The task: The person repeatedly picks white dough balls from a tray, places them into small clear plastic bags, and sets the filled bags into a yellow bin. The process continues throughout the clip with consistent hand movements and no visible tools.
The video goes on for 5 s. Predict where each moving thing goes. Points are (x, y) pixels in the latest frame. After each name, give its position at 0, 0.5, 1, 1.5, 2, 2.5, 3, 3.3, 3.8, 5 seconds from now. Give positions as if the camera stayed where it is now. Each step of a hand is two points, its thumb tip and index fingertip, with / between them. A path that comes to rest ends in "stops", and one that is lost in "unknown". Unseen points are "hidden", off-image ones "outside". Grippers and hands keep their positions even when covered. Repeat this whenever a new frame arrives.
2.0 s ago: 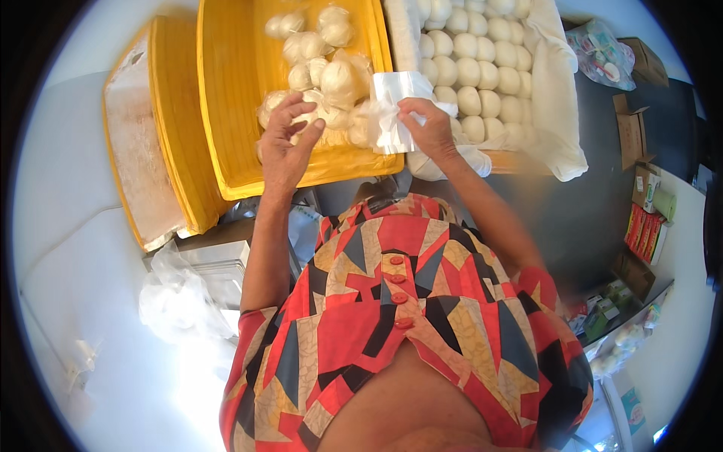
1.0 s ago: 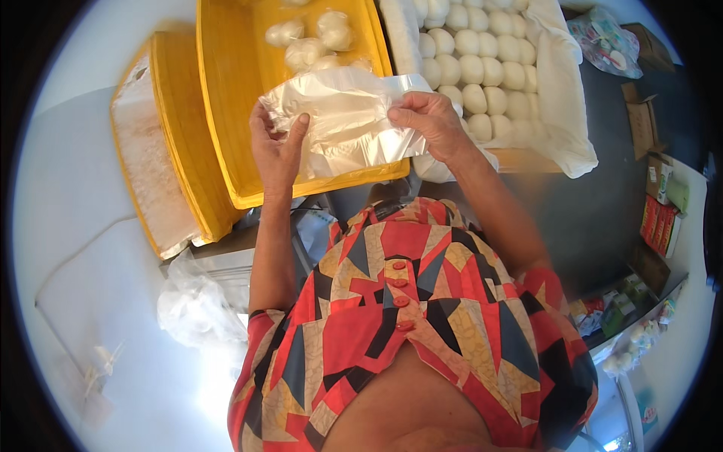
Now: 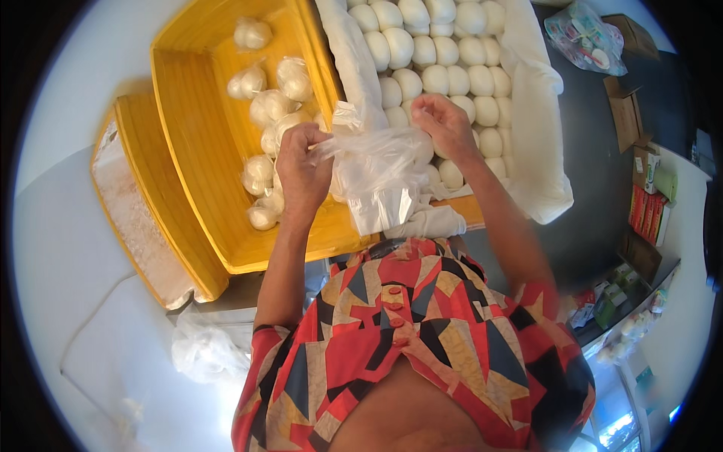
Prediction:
clear plastic bag: (373, 158) (369, 169) (361, 145) (370, 117) (354, 94) (359, 122) (363, 165) (364, 173) (354, 204) (302, 135)
pair of white dough balls: (387, 49) (388, 49) (435, 85) (385, 163) (378, 136) (374, 131) (363, 181) (360, 193) (351, 213) (302, 135)
left hand: (331, 142)/(328, 133) (330, 170)/(323, 156) (329, 106)/(328, 106) (346, 117)/(346, 109) (360, 140)/(361, 146) (315, 142)/(325, 150) (315, 192)/(326, 161) (346, 195)/(353, 175) (333, 220)/(343, 193) (336, 192)/(331, 178)
right hand: (408, 116)/(414, 103) (387, 67)/(388, 40) (443, 87)/(421, 74) (406, 179)/(385, 137) (392, 153)/(379, 109) (398, 153)/(408, 125) (361, 171)/(365, 154) (341, 206)/(340, 162) (363, 219)/(344, 183) (392, 167)/(389, 166)

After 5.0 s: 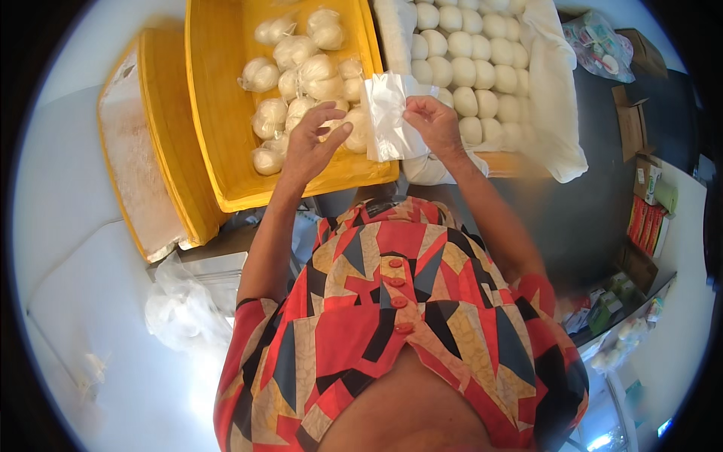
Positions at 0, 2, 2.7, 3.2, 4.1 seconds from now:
clear plastic bag: (392, 111) (405, 81) (451, 57) (422, 89) (404, 105)
left hand: (345, 124)/(341, 111) (330, 73)/(327, 64) (383, 66)/(373, 68) (383, 51)/(386, 38) (373, 52)/(372, 50)
right hand: (408, 110)/(405, 108) (463, 110)/(466, 104) (527, 55)/(533, 59) (461, 47)/(468, 37) outside

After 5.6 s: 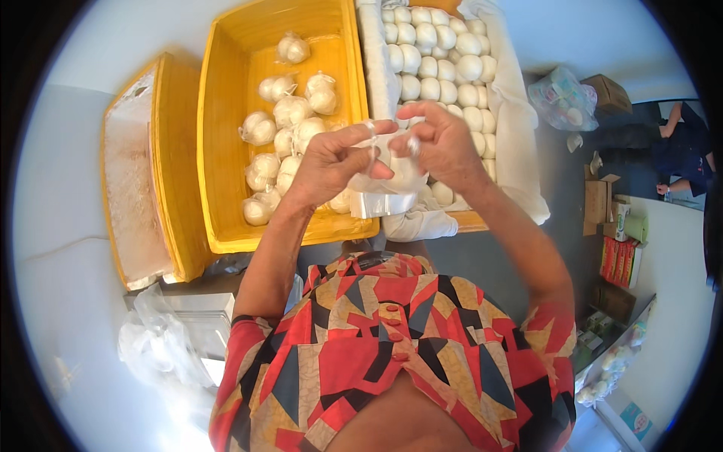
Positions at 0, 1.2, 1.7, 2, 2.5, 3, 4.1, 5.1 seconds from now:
clear plastic bag: (393, 164) (307, 201) stops
clear plastic bag: hidden hidden (406, 142) (477, 132) (386, 118) (335, 131) (394, 108) (392, 110)
pair of white dough balls: (395, 169) (307, 201) stops
pair of white dough balls: (402, 59) (402, 59) (402, 59) (402, 59) (402, 59) (402, 59) (400, 57) (461, 101)
left hand: (373, 154)/(386, 130) (284, 184)/(265, 153) (389, 191)/(394, 174) (406, 180)/(407, 168) (361, 116)/(364, 117) (301, 133)/(283, 121) (358, 123)/(358, 115) (353, 87)/(349, 89)
right hand: (392, 139)/(403, 120) (369, 186)/(370, 168) (429, 150)/(426, 150) (494, 133)/(492, 130) (428, 139)/(419, 143) (367, 146)/(369, 148) (396, 75)/(404, 65) (490, 106)/(462, 86)

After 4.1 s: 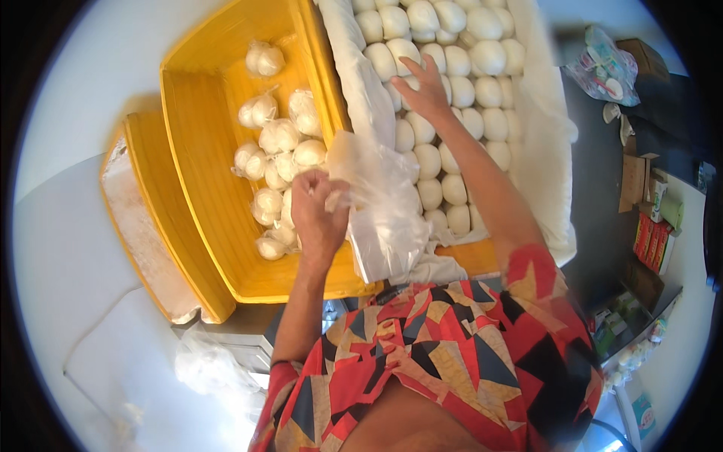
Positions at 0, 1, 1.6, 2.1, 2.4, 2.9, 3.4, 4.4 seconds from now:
clear plastic bag: (378, 186) (375, 189) (345, 234) (341, 312) (346, 307) (352, 325) (277, 330) (277, 330)
pair of white dough balls: (392, 59) (471, 172) (351, 240) (342, 319) (346, 314) (354, 329) (277, 330) (277, 330)
left hand: (342, 191)/(339, 185) (323, 157)/(320, 155) (289, 202)/(288, 212) (315, 294)/(336, 263) (352, 279)/(358, 262) (325, 305)/(338, 288) (278, 310)/(248, 293) (366, 253)/(368, 246)
right hand: (392, 84)/(401, 64) (514, 170)/(476, 130) (402, 232)/(416, 214) (343, 298)/(349, 267) (345, 303)/(352, 244) (375, 307)/(356, 278) (362, 404)/(337, 389) (390, 242)/(387, 234)

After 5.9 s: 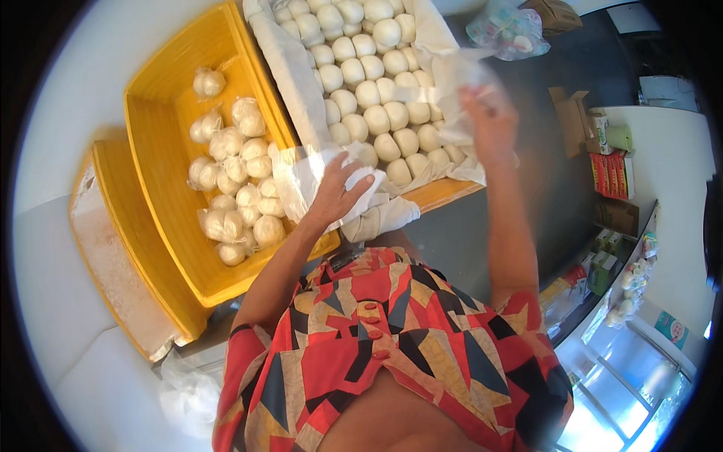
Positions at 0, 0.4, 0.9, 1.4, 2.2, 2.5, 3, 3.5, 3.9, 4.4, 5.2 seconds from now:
clear plastic bag: (465, 88) (327, 135) (276, 148) (353, 120) (331, 149) (327, 161) (313, 124) (317, 127) (329, 133) (319, 178) (287, 266)
pair of white dough balls: (395, 32) (395, 32) (395, 32) (395, 32) (390, 30) (392, 36) (377, 90) (328, 134) (319, 132) (319, 187) (285, 277)
left hand: (360, 177)/(359, 160) (300, 129)/(315, 125) (233, 152)/(229, 144) (294, 148)/(283, 137) (306, 156)/(296, 158) (291, 166)/(280, 169) (266, 128)/(262, 135) (305, 137)/(303, 134) (286, 124)/(281, 139) (291, 165)/(305, 137) (277, 263)/(280, 236)
right hand: (458, 101)/(455, 93) (366, 156)/(364, 140) (327, 140)/(327, 142) (399, 89)/(406, 94) (379, 41)/(393, 15) (394, 44)/(399, 24) (377, 97)/(375, 73) (335, 158)/(315, 117) (395, 158)/(404, 140) (319, 153)/(327, 132) (292, 261)/(272, 235)

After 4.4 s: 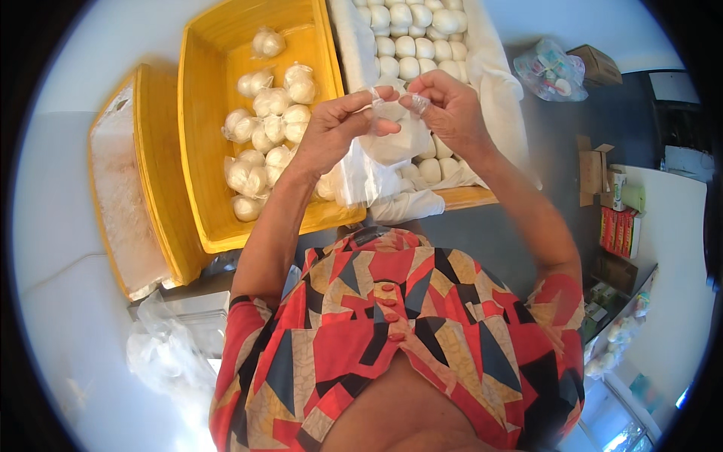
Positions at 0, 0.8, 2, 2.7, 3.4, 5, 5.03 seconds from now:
clear plastic bag: (393, 130) (333, 209) hidden hidden hidden hidden hidden
clear plastic bag: hidden hidden (310, 150) (323, 152) (397, 94) (387, 126) (385, 126)
pair of white dough balls: (393, 136) (330, 217) hidden hidden hidden hidden hidden
pair of white dough balls: (451, 21) (451, 21) (451, 21) (451, 21) (451, 21) (450, 40) (449, 44)
left hand: (374, 110)/(388, 95) (322, 204)/(332, 180) (275, 136)/(277, 134) (285, 148)/(273, 146) (388, 109)/(387, 79) (351, 117)/(351, 105) (348, 117)/(348, 104)
right hand: (401, 108)/(410, 95) (344, 201)/(327, 175) (373, 148)/(366, 145) (353, 154)/(352, 151) (395, 101)/(405, 102) (445, 46)/(441, 33) (450, 54)/(443, 41)

